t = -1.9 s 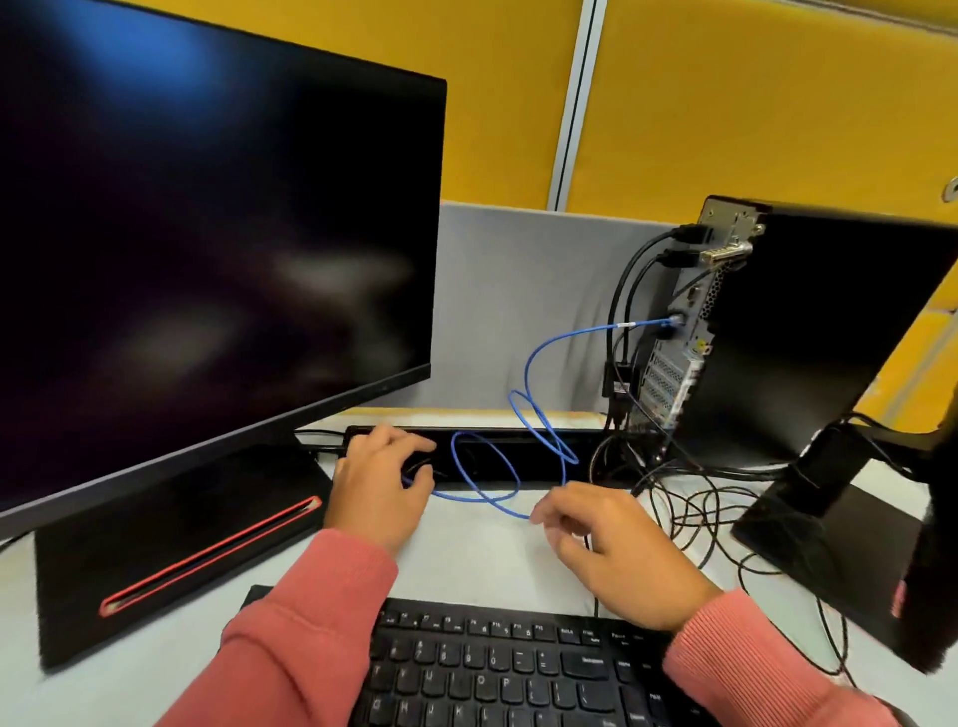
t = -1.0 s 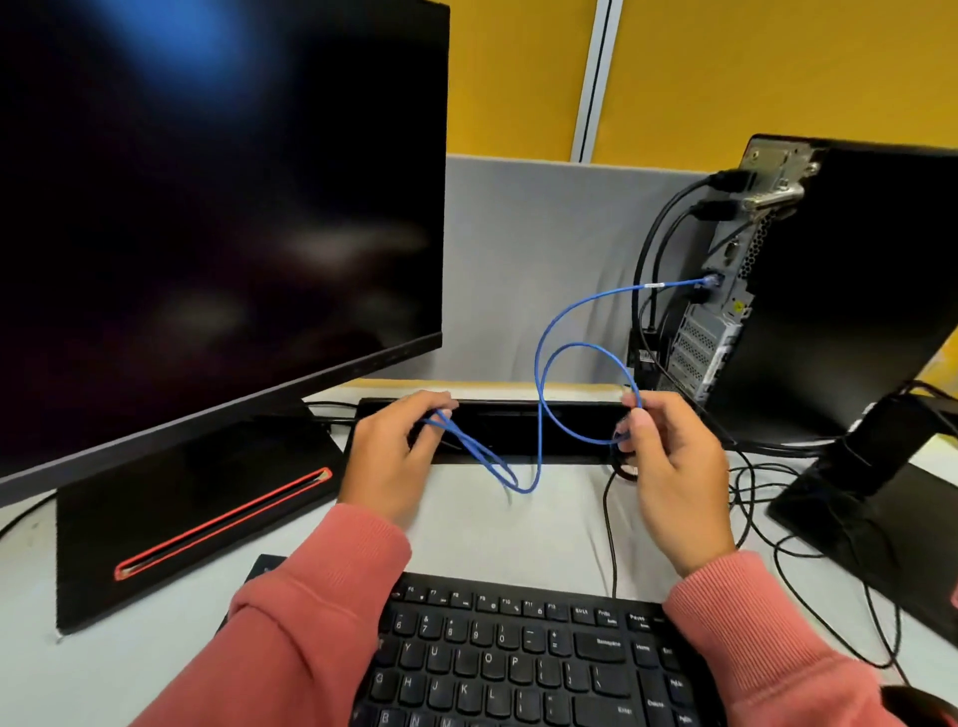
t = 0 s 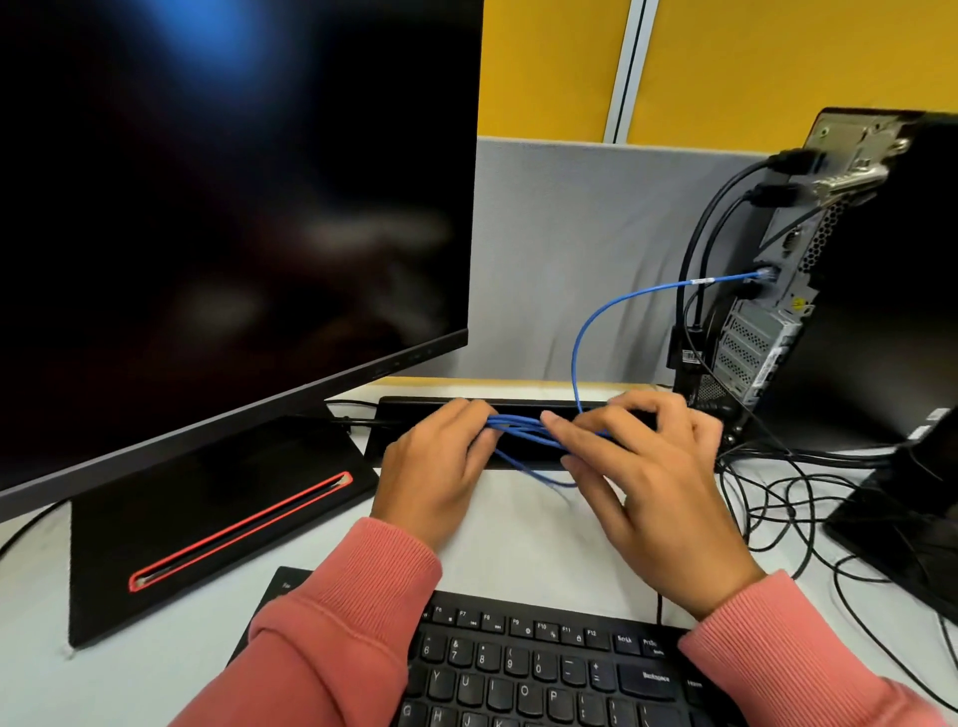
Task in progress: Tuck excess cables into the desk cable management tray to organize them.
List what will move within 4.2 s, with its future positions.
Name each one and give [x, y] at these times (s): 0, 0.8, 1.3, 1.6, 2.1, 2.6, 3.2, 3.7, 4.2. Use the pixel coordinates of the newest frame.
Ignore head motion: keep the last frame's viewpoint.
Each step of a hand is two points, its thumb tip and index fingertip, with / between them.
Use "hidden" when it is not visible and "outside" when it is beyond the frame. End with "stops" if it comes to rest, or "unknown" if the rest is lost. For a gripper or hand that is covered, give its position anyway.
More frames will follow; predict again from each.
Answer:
blue ethernet cable: [527, 429] [552, 451] [551, 447] [561, 451] [559, 440] [562, 442] [567, 450] [562, 439] [564, 438]
left hand: [490, 423]/[488, 434] [506, 449]/[531, 431] [516, 444]/[531, 423] [522, 459]/[546, 427] [527, 430]/[530, 432] [521, 438]/[536, 425] [535, 466]/[540, 433] [539, 458]/[534, 453] [528, 440]/[529, 445]
right hand: [570, 453]/[550, 413] [586, 456]/[581, 465] [585, 447]/[576, 440] [593, 445]/[583, 442] [595, 447]/[590, 441] [597, 450]/[592, 442] [621, 474]/[596, 455] [622, 462]/[578, 435] [628, 459]/[587, 437]

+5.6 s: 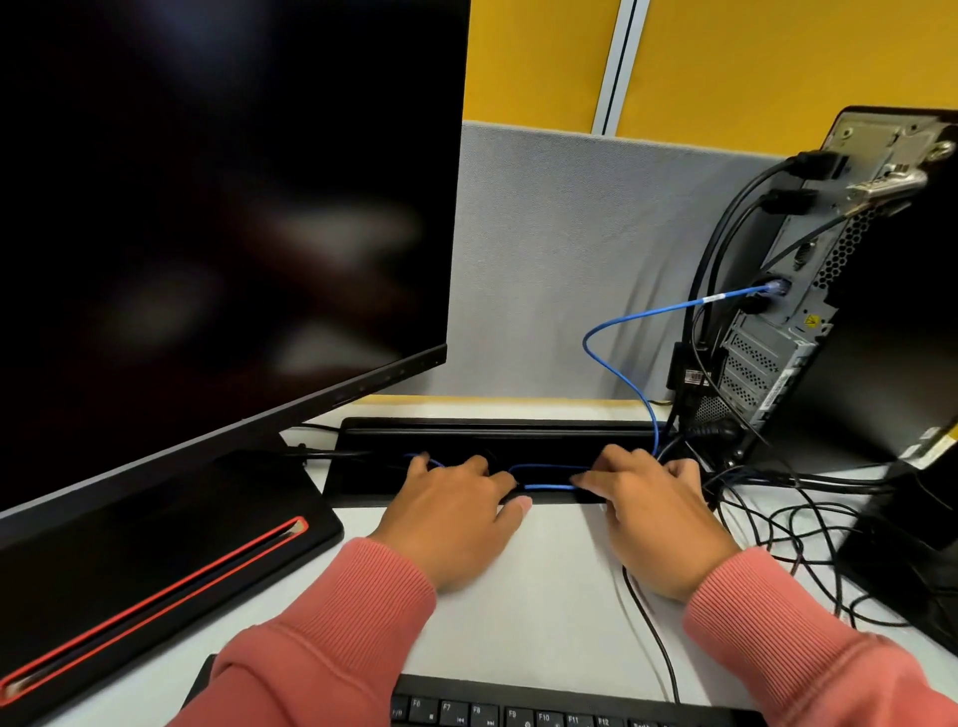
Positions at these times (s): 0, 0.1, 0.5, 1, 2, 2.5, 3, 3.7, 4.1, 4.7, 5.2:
blue ethernet cable: [548, 477] [547, 477] [547, 470] [550, 471] [554, 471] [558, 471] [554, 470] [552, 472] [553, 473] [554, 475] [615, 434]
black keyboard cable: [778, 537] [778, 537] [778, 537] [778, 537] [778, 537] [778, 537] [778, 537] [778, 537] [778, 537] [778, 537] [778, 581]
black cable tray lid: [503, 427] [503, 427] [503, 427] [511, 428] [519, 405] [520, 407] [520, 407] [517, 407] [518, 408] [522, 409] [510, 416]
left hand: [521, 491]/[510, 488] [519, 490]/[505, 491] [510, 478]/[504, 481] [503, 458]/[513, 435] [484, 428]/[491, 361] [491, 432]/[495, 362] [490, 435]/[493, 366] [490, 430]/[494, 361] [492, 429]/[495, 359] [496, 431]/[510, 367] [631, 530]/[587, 551]
right hand: [616, 489]/[561, 458] [620, 495]/[563, 450] [633, 500]/[568, 461] [633, 502]/[579, 473] [633, 498]/[587, 480] [630, 490]/[611, 475] [621, 465]/[620, 468] [618, 466]/[611, 462] [618, 467]/[610, 465] [609, 463]/[597, 441] [694, 549]/[678, 542]

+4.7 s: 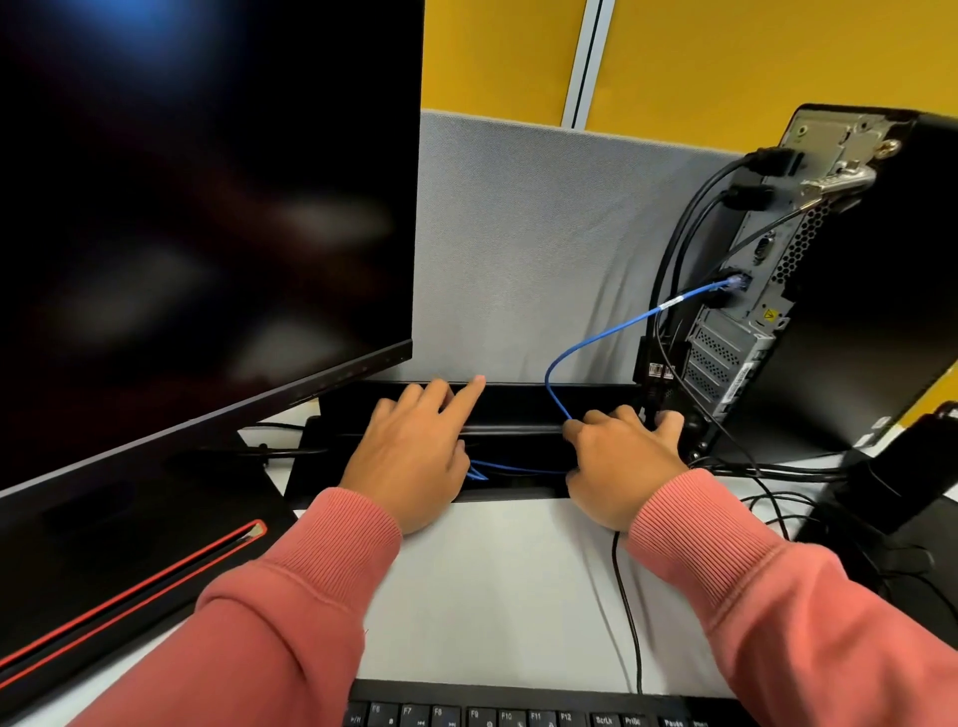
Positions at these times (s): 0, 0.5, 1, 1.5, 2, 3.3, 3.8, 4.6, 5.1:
blue ethernet cable: [524, 471] [560, 407] stops
black keyboard cable: [766, 505] [746, 582] [801, 667] outside outside [513, 624] [533, 647] [613, 642] [538, 654]
left hand: [464, 427]/[479, 362] [596, 524]/[554, 547] [623, 590]/[647, 566] [564, 718]/outside [548, 513]/[586, 578] [315, 487]/[350, 490] [337, 490]/[320, 541] [292, 505]/[301, 501] [326, 533]/[341, 530]
right hand: [577, 458]/[567, 436] [658, 542]/[642, 535] [735, 515]/[692, 542] [654, 518]/[631, 526] [580, 697]/[542, 664] [774, 537]/[743, 542] [680, 533]/[692, 575] [891, 513]/[849, 492] [608, 481]/[584, 488]

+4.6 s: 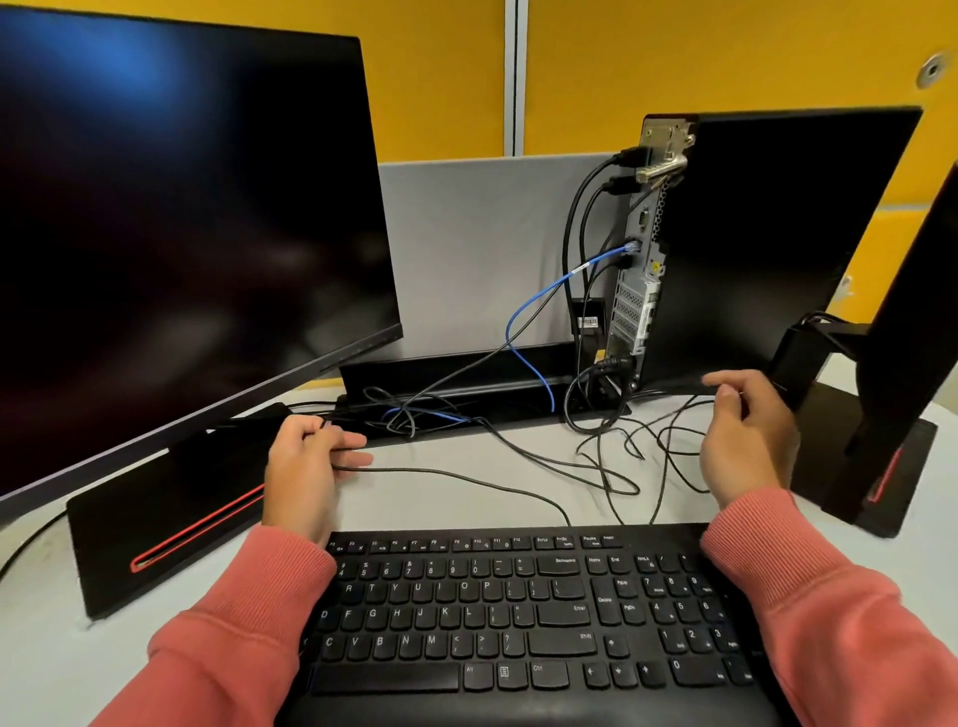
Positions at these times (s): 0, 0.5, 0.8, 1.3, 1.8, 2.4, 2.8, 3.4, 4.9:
black keyboard cable: [486, 429] [458, 436] [456, 439] [461, 439] [461, 422] [452, 391] [444, 385] [458, 376] [487, 409]
left hand: [330, 433]/[335, 429] [354, 448]/[362, 440] [347, 433]/[349, 426] [442, 438]/[424, 441] [412, 382]/[420, 389] [399, 356]/[407, 349] [402, 362]/[405, 356] [424, 361]/[416, 361] [447, 404]/[466, 375]
right hand: [733, 386]/[707, 378] [531, 389]/[518, 397] [556, 442]/[554, 437] [537, 443]/[533, 440] [488, 390]/[485, 395] [485, 427]/[462, 383] [457, 453]/[459, 388] [486, 401]/[490, 389] [517, 406]/[497, 412]

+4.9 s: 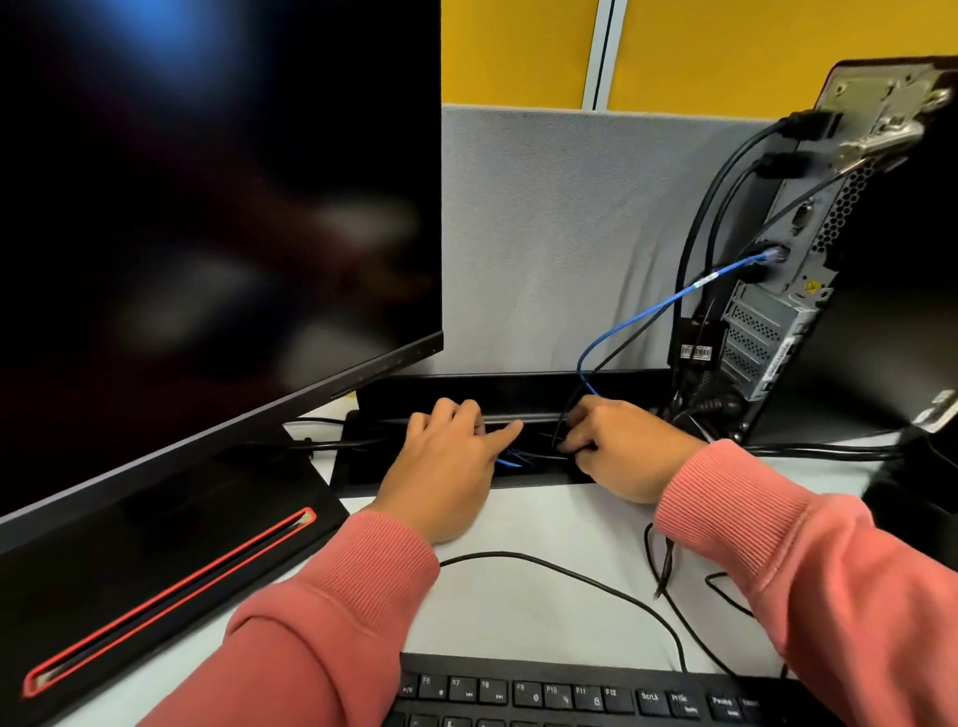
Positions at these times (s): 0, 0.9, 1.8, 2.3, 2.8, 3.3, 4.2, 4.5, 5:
left hand: [491, 439]/[516, 402] [495, 433]/[501, 430] [501, 443]/[499, 457] [502, 461]/[514, 421] [499, 452]/[497, 461] [497, 458]/[494, 463] [508, 455]/[505, 471] [508, 453]/[511, 461] [494, 443]/[502, 416]
right hand: [582, 450]/[553, 453] [562, 445]/[556, 447] [578, 447]/[570, 446] [590, 444]/[584, 441] [601, 451]/[591, 448] [611, 454]/[607, 474] [613, 460]/[581, 472] [621, 457]/[573, 460] [614, 452]/[573, 451]

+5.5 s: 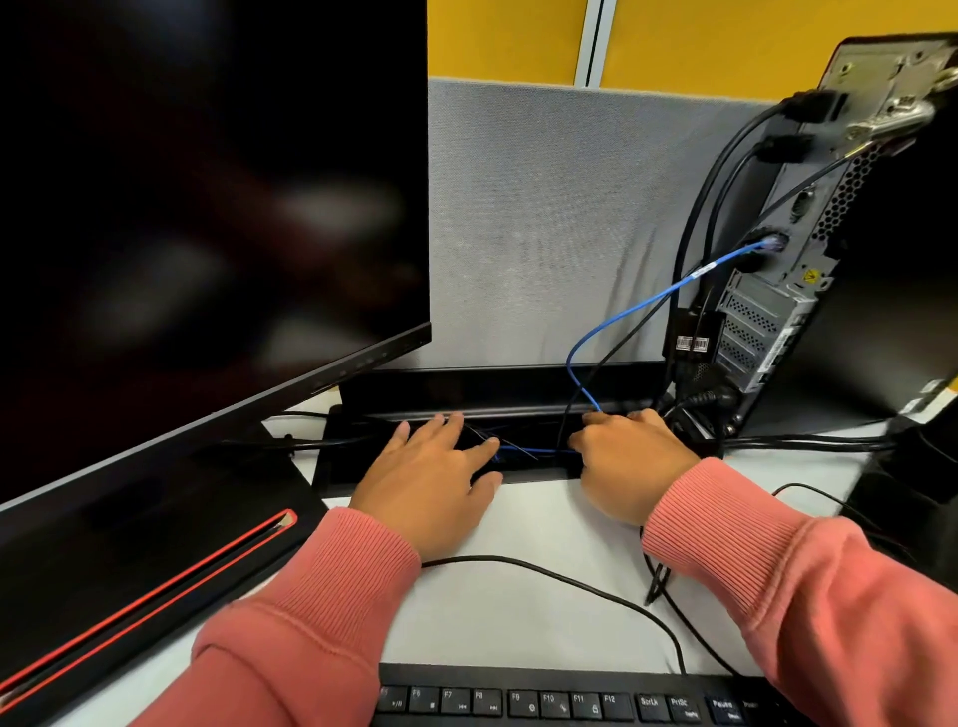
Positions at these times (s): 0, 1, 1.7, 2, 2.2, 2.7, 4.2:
black keyboard cable: [531, 442] [539, 445] [501, 474] stops
black mouse cable: [657, 582] [657, 582] [657, 582] [715, 528] [698, 555] [747, 577] [629, 439]
left hand: [497, 463]/[498, 423] [508, 446]/[514, 406] [688, 581]/[660, 528] [672, 548]/[674, 558] [635, 410]/[654, 443] [640, 444]/[637, 415] [535, 435]/[526, 423]
right hand: [592, 454]/[577, 462] [605, 455]/[567, 450] [739, 522]/[703, 493] [739, 581]/[727, 500] [764, 567]/[766, 483] [848, 529]/[829, 551] [675, 496]/[626, 466]

